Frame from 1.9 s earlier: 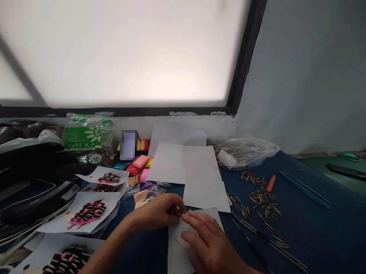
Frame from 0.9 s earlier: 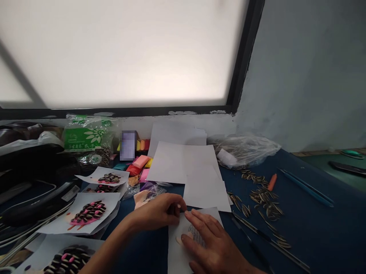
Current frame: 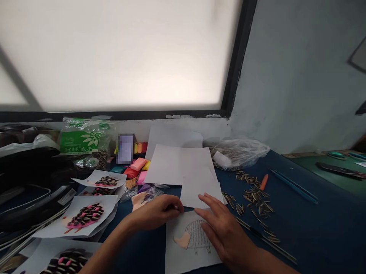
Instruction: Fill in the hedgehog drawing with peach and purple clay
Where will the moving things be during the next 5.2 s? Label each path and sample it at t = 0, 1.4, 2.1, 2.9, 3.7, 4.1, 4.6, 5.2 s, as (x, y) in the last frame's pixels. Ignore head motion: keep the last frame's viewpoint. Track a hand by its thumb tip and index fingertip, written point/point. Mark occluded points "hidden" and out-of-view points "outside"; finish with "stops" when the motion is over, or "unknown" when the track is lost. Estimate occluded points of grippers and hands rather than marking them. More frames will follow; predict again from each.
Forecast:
clear bag of peach clay: (140, 199) (133, 184) (132, 184) (179, 184) (178, 185) (179, 187) (182, 188) (181, 197)
left hand: (178, 215)/(183, 214) (154, 193)/(150, 199) (142, 199)/(148, 190) (180, 178)/(176, 184) (173, 186)/(174, 193) (181, 183)/(176, 191) (182, 187)/(178, 195) (182, 186)/(182, 186)
right hand: (203, 224)/(192, 212) (213, 231)/(223, 243) (172, 208)/(176, 217) (176, 186)/(177, 189) (181, 185)/(182, 186) (180, 187)/(176, 190) (184, 187)/(184, 192) (178, 193)/(184, 192)

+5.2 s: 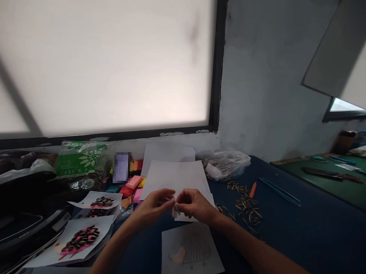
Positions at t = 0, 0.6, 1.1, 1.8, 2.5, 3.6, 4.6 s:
clear bag of peach clay: (174, 209) (170, 219) (168, 212) (170, 214) (163, 216) (163, 217) (163, 203)
clear bag of purple clay: (138, 206) (138, 206) (138, 206) (138, 206) (138, 206) (138, 206) (147, 215)
left hand: (175, 199)/(175, 199) (182, 207)/(179, 212) (180, 196)/(177, 202) (182, 193)/(175, 200) (177, 207)/(173, 202) (151, 178)/(153, 178) (155, 187)/(153, 180)
right hand: (171, 206)/(178, 205) (174, 220)/(177, 208) (177, 207)/(177, 202) (175, 203)/(178, 202) (174, 207)/(175, 209) (170, 213)/(172, 212) (167, 194)/(169, 187)

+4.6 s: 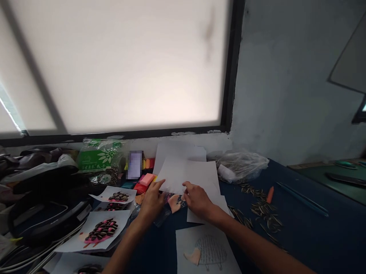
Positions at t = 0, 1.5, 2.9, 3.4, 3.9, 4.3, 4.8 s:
clear bag of peach clay: (176, 202) (175, 203) (153, 194) hidden hidden hidden hidden
clear bag of purple clay: (162, 213) (163, 209) (188, 214) (188, 209) (183, 207) stops
left hand: (168, 185)/(165, 179) (166, 205)/(166, 198) (180, 196)/(179, 200) (191, 207)/(186, 206) (185, 198)/(182, 203) stops
right hand: (180, 194)/(181, 187) (178, 195)/(180, 187) (198, 208)/(198, 215) (200, 203)/(199, 213) (193, 202)/(190, 207) (192, 205)/(191, 208) (192, 209)/(191, 209)

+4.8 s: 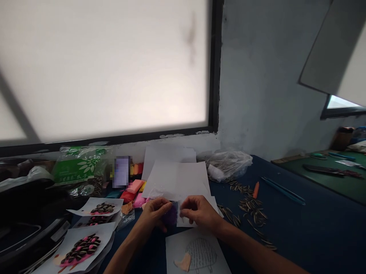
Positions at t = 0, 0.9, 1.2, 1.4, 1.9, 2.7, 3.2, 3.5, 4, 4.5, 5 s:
clear bag of purple clay: (171, 212) (173, 213) (172, 210) (174, 211) (173, 206) (174, 207) (176, 207) (176, 209) (176, 206) (173, 205) (170, 202)
left hand: (175, 203)/(172, 208) (173, 208)/(171, 209) (170, 208)/(171, 202) (172, 206)/(170, 208) (174, 211)/(174, 197) (176, 204)/(171, 207) (177, 203)/(174, 206) (177, 200)/(178, 202) (181, 205)/(176, 203) stops
right hand: (181, 212)/(181, 212) (183, 206)/(187, 204) (179, 207)/(177, 208) (178, 206)/(176, 207) (181, 208)/(177, 201) (178, 213)/(173, 209) (178, 215)/(172, 205) (178, 216)/(173, 211) (180, 213)/(177, 210) (182, 212)/(179, 209) (180, 212)/(175, 206)

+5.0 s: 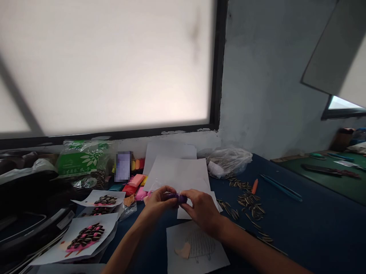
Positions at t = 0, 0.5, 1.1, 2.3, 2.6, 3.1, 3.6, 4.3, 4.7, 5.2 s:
clear bag of purple clay: (171, 196) (174, 201) (168, 201) (169, 198) (167, 196) (168, 197) (168, 199) (155, 192) (152, 192) (152, 207)
lump of purple clay: (182, 199) (186, 199) (188, 194) (188, 183) (192, 193) hidden hidden (191, 206) (197, 212) (207, 222)
left hand: (182, 198)/(175, 194) (180, 200)/(179, 198) (178, 197)/(178, 195) (179, 195)/(173, 198) (174, 192)/(170, 193) (176, 200)/(172, 192) (177, 197)/(175, 189) (163, 196)/(163, 194) (160, 200)/(163, 202) (176, 195)/(177, 197)
right hand: (181, 205)/(176, 199) (183, 202)/(181, 205) (185, 194)/(186, 198) (189, 179)/(192, 192) (186, 194)/(183, 193) unknown

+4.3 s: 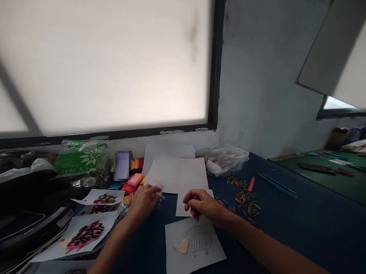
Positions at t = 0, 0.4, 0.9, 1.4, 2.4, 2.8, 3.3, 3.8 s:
clear bag of purple clay: (154, 190) (152, 190) (151, 205) stops
lump of purple clay: (189, 203) (195, 209) (205, 219) (206, 207) (200, 208) (198, 207) stops
left hand: (162, 194)/(162, 192) (160, 198)/(162, 200) (175, 192)/(176, 194) (200, 195)/(197, 202) (207, 210)/(205, 209) (203, 204)/(201, 205) (204, 215)/(200, 202) (203, 203)/(200, 207)
right hand: (181, 200)/(181, 203) (190, 200)/(199, 216) (197, 203)/(197, 212) (202, 194)/(200, 204) (198, 214)/(198, 214) (197, 210)/(197, 213) (199, 209)/(195, 212) (200, 205)/(194, 204)

